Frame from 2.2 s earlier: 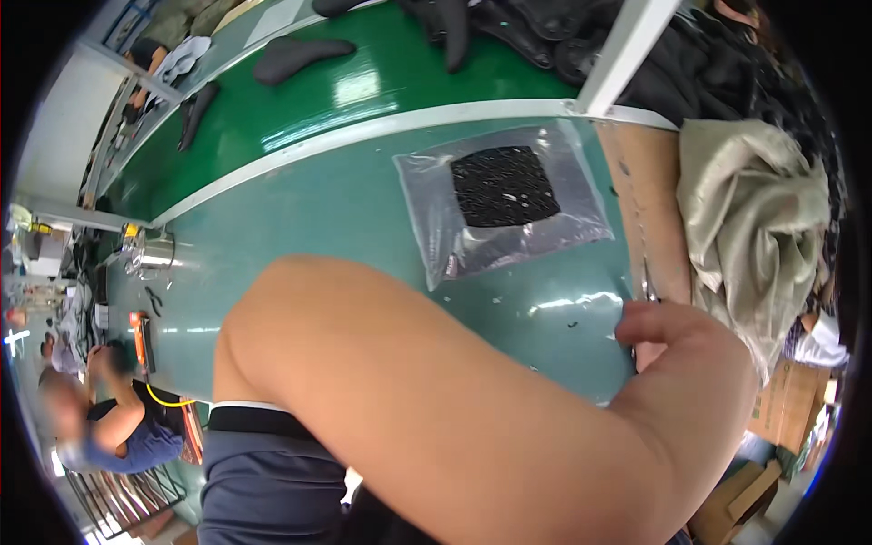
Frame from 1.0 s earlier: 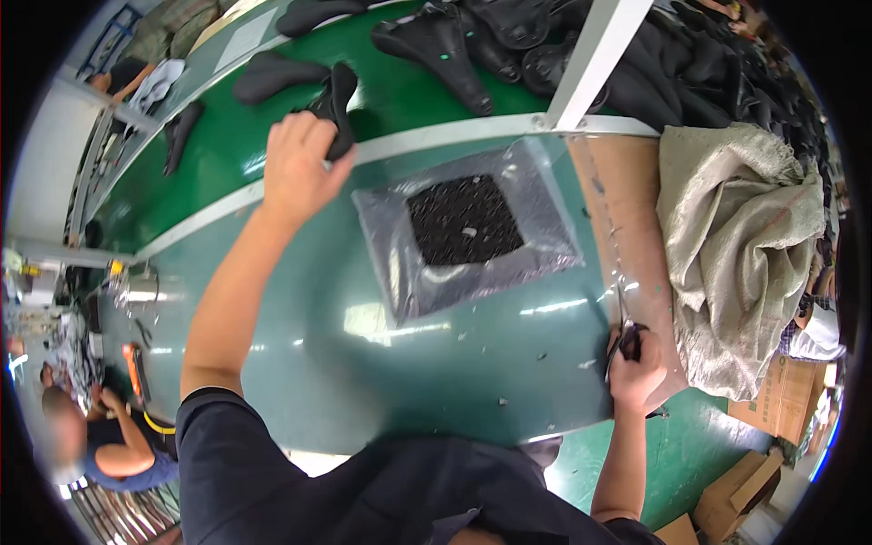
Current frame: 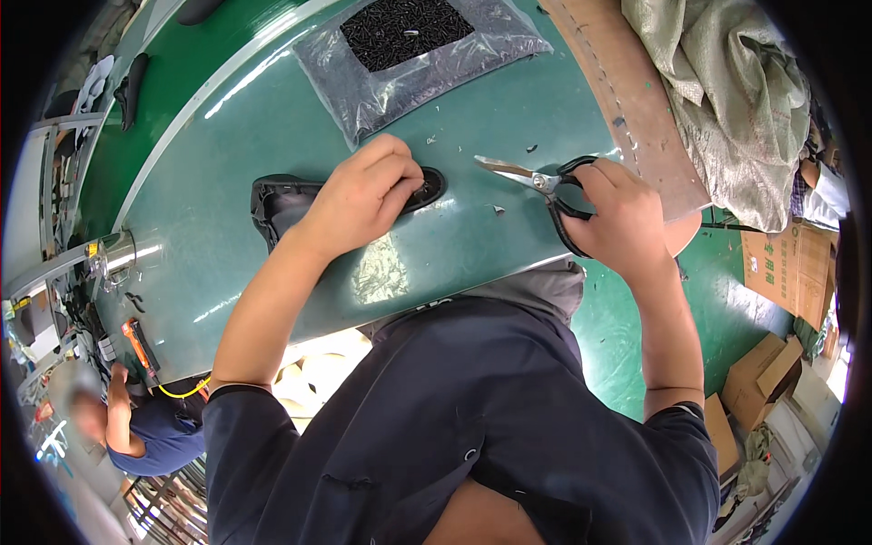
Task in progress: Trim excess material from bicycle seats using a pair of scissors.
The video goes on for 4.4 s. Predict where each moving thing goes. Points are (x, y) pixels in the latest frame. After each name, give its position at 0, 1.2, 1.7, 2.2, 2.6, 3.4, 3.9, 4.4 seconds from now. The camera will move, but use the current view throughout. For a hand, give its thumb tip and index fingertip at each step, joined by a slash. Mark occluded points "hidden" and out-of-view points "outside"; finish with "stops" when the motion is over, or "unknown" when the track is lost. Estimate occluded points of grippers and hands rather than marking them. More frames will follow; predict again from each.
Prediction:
black-handled scissors: (545, 183) (603, 135) (601, 136) (608, 149) (608, 139) (577, 187) (552, 216) (545, 230)
black bicycle seat: (334, 204) (317, 167) outside outside hidden hidden hidden hidden
black bicycle seat: (200, 8) (200, 8) (200, 8) outside outside (420, 200) (453, 259) (447, 254)
left hand: (412, 187)/(415, 175) (363, 192)/(391, 141) outside outside outside (329, 305)/(293, 103) (402, 354)/(403, 174) (405, 332)/(396, 166)
right hand: (565, 203)/(577, 178) (604, 159)/(617, 147) (602, 150)/(621, 140) (606, 160)/(624, 147) (602, 147)/(621, 141) (572, 191)/(603, 158) (575, 199)/(612, 167) (577, 235)/(599, 214)

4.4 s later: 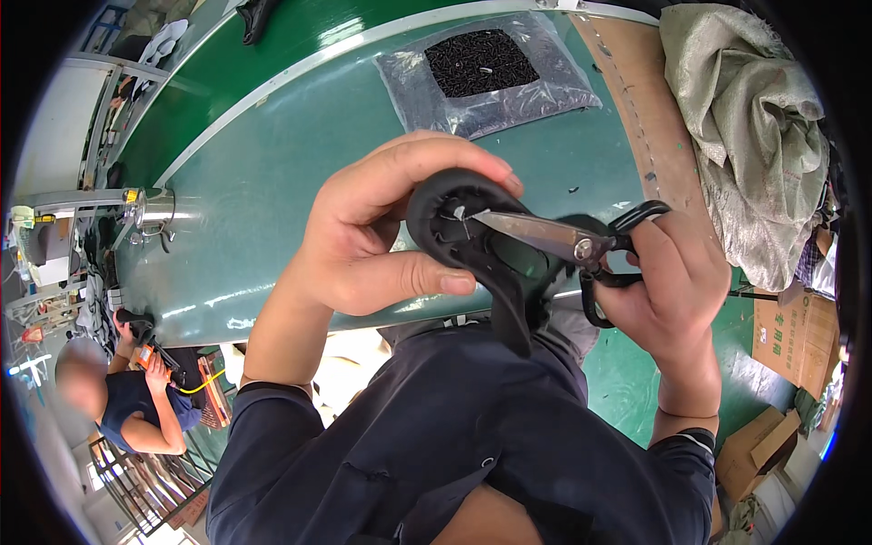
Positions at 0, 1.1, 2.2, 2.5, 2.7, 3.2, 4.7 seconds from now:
black-handled scissors: (583, 248) (489, 279) (527, 231) (540, 216) (550, 219) (533, 223) (661, 218)
black bicycle seat: (501, 255) (387, 151) (425, 254) (436, 274) (444, 289) (450, 273) hidden
black bicycle seat: (255, 16) (255, 16) (255, 16) (255, 16) hidden hidden outside
left hand: (468, 300)/(489, 167) (437, 248)/(311, 172) (398, 286)/(371, 128) (397, 323)/(405, 154) (411, 324)/(426, 170) (426, 295)/(422, 154) outside
right hand: (607, 258)/(628, 237) (488, 299)/(514, 265) (545, 221)/(559, 186) (573, 203)/(588, 172) (580, 195)/(598, 168) (557, 231)/(578, 210) (635, 213)/(639, 222)

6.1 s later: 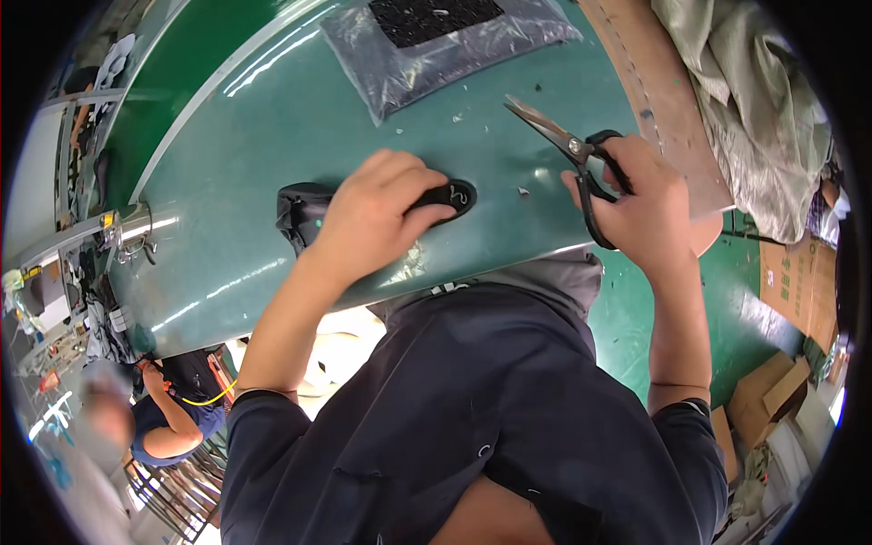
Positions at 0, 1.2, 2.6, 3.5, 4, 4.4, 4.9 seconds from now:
black-handled scissors: (575, 147) (543, 199) (501, 189) (516, 188) (548, 198) (501, 194) (491, 190)
black bicycle seat: (361, 211) (366, 225) (354, 231) stops
left hand: (442, 212)/(438, 185) (442, 200)/(446, 195) (431, 214)/(435, 203) (428, 208)/(431, 199) (428, 206)/(427, 197) (421, 198)/(419, 194) (425, 195)/(422, 194)
right hand: (572, 178)/(596, 152) (576, 217)/(595, 193) (554, 193)/(549, 171) (569, 197)/(570, 175) (591, 210)/(604, 189) (546, 205)/(554, 180) (530, 198)/(543, 171)

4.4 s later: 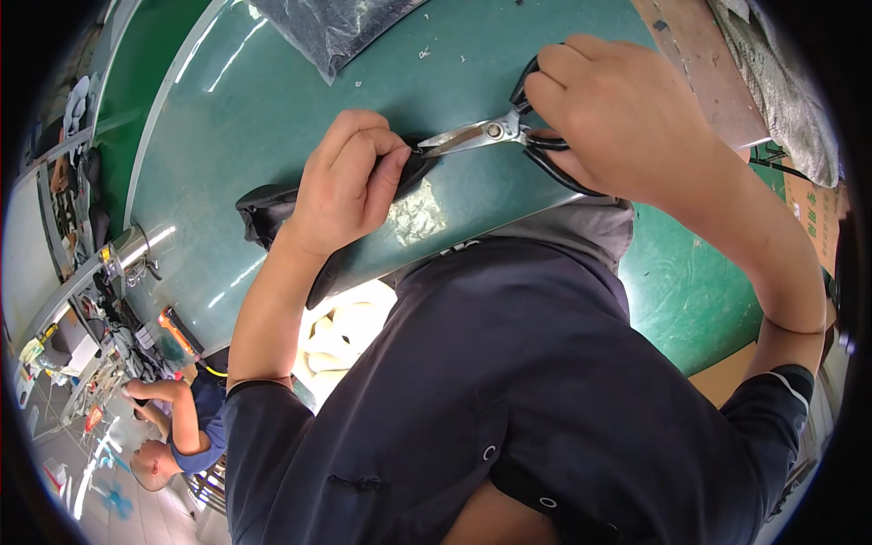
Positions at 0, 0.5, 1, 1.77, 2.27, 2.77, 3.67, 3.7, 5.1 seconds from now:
black-handled scissors: (495, 131) (481, 127) (502, 137) (551, 105) (478, 123) (459, 125) (459, 111) stops
black bicycle seat: (320, 211) (318, 209) (321, 209) (317, 210) (316, 211) (314, 207) (311, 207) (311, 207) (298, 220)
left hand: (399, 151)/(394, 148) (402, 147)/(397, 147) (397, 140)/(390, 142) (413, 161)/(410, 139) (380, 151)/(370, 157) (377, 157)/(369, 162) (377, 164)/(364, 167) (376, 164)/(362, 167) (335, 148)/(341, 158)
right hand: (555, 138)/(561, 105) (533, 130)/(544, 94) (563, 143)/(569, 113) (593, 123)/(614, 94) (541, 128)/(543, 89) (519, 122)/(519, 92) (513, 97)/(514, 70) (515, 97)/(516, 70) (504, 104)/(500, 73)

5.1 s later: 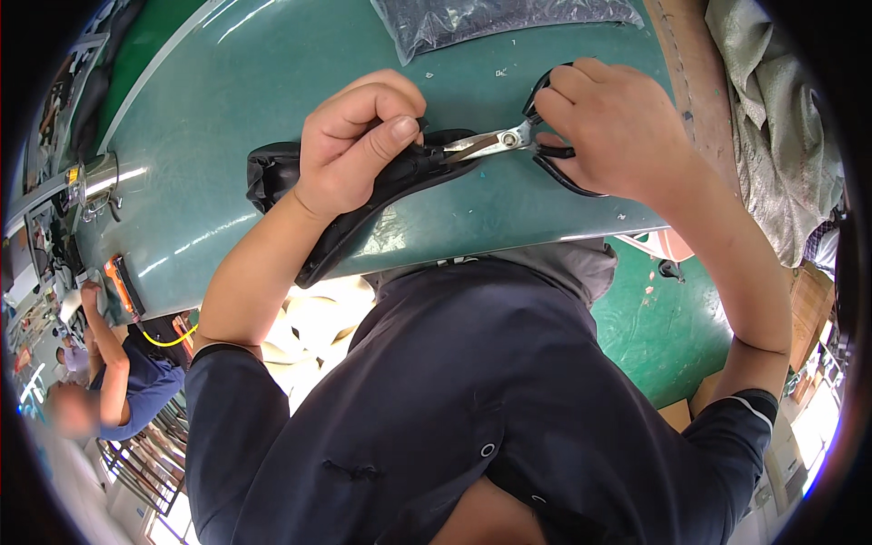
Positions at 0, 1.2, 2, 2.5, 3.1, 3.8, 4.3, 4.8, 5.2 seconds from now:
black-handled scissors: (510, 139) (659, 91) (656, 96) (661, 92) (671, 94) (644, 79) (643, 71) (643, 71) (636, 66)
black bicycle seat: (347, 184) (362, 182) outside hidden hidden hidden hidden hidden hidden
left hand: (410, 126)/(405, 138) (553, 264)/(592, 213) outside outside (375, 23)/(357, 3) (376, 29)/(365, 12) (372, 28)/(363, 12) stops
right hand: (552, 142)/(562, 116) (650, 109)/(678, 109) (651, 108)/(661, 112) (658, 108)/(668, 110) (657, 95)/(673, 115) (641, 92)/(657, 98) stops

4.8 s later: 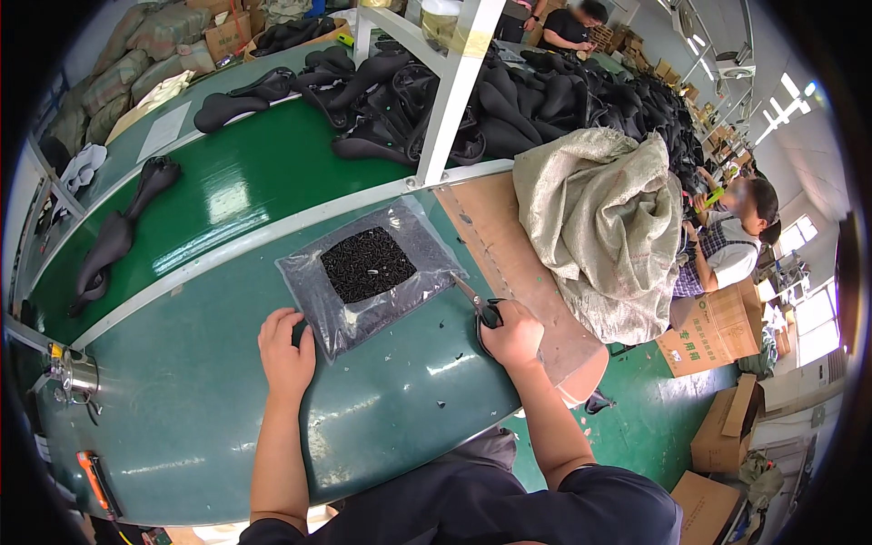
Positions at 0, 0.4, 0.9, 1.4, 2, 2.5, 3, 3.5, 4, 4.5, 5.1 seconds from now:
black-handled scissors: (480, 302) (475, 301) (483, 300) (491, 303) (511, 312) (515, 314) (502, 310) (493, 305) (498, 314) (493, 315) (478, 303)
smooth black bicycle seat: (108, 245) (108, 245) (108, 245) (108, 245) (131, 224) (145, 211) (153, 226) (199, 400) (209, 407) (209, 407) (199, 400)
black bicycle seat with ribbed base: (93, 287) (93, 287) (93, 287) (93, 287) (93, 287) (93, 287) (113, 244) (153, 339) (172, 335) stops
left hand: (304, 330)/(297, 318) (302, 330)/(295, 319) (300, 322)/(290, 308) (184, 282)/(169, 278) (99, 255)/(98, 294) (108, 245)/(110, 258) (103, 257)/(104, 254) (135, 340)/(141, 349) (184, 211)/(162, 200) (237, 192)/(237, 187) (177, 348)/(142, 359)
right hand: (485, 313)/(496, 314) (482, 315)/(494, 314) (486, 316)/(496, 312) (489, 312)/(501, 312) (503, 314)/(516, 318) (504, 316)/(517, 323) (494, 313)/(507, 316) (491, 311)/(502, 312) (495, 315)/(505, 318) (490, 318)/(503, 322) (485, 313)/(494, 311)

